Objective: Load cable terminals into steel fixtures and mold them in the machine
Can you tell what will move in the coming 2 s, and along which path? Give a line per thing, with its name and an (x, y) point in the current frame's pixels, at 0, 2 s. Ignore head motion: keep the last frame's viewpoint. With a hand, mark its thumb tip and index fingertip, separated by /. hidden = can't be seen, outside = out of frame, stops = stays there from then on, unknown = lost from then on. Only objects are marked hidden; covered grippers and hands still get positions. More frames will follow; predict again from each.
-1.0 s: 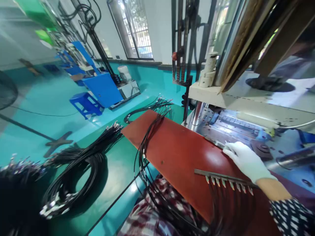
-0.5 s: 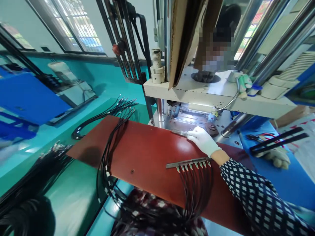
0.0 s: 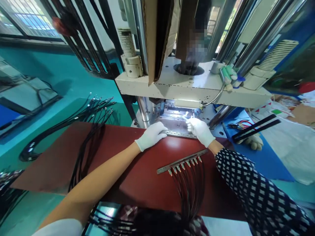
slotted steel fixture bar: (179, 134) (182, 140)
slotted steel fixture bar: (182, 161) (189, 159)
black cable bundle with white labels: (106, 222) (117, 230)
left hand: (166, 134)/(168, 132) (186, 162)/(182, 161)
right hand: (187, 120)/(186, 126) (221, 170)/(218, 161)

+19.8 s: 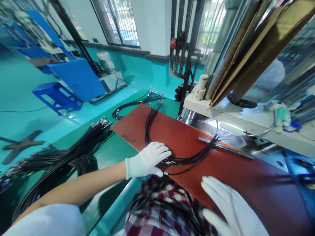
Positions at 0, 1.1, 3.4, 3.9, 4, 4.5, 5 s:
slotted steel fixture bar: (225, 148) (225, 148) hidden (199, 142) (191, 142) (211, 151) (214, 155)
black cable bundle with white labels: (166, 161) (165, 159) (194, 192) (195, 199) (195, 200) (196, 198) (194, 195)
left hand: (165, 178)/(170, 155) (154, 111)/(150, 112) unknown
right hand: (201, 200)/(198, 178) (181, 164)/(174, 158) (219, 165)/(216, 165) (211, 172)/(209, 177) (212, 171)/(209, 179) (211, 173)/(211, 181) (209, 170)/(210, 180)

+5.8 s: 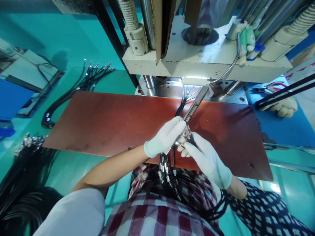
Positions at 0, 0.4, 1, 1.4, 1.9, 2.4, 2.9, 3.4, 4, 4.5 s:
left hand: (186, 121)/(184, 132) (184, 121)/(181, 134) (182, 120)/(180, 132) (184, 125)/(179, 133) (184, 123)/(181, 136) (184, 124)/(182, 137) (187, 128)/(181, 135) (188, 130)/(183, 137) (183, 120)/(180, 131) (183, 121)/(183, 133)
right hand: (183, 141)/(183, 147) (183, 142)/(188, 143) (181, 139)/(186, 144) (180, 141)/(183, 145) (189, 141)/(192, 144) (186, 141)/(192, 149) (184, 137)/(190, 146) (184, 139)/(189, 146) (199, 127)/(196, 132) (186, 131)/(196, 149)

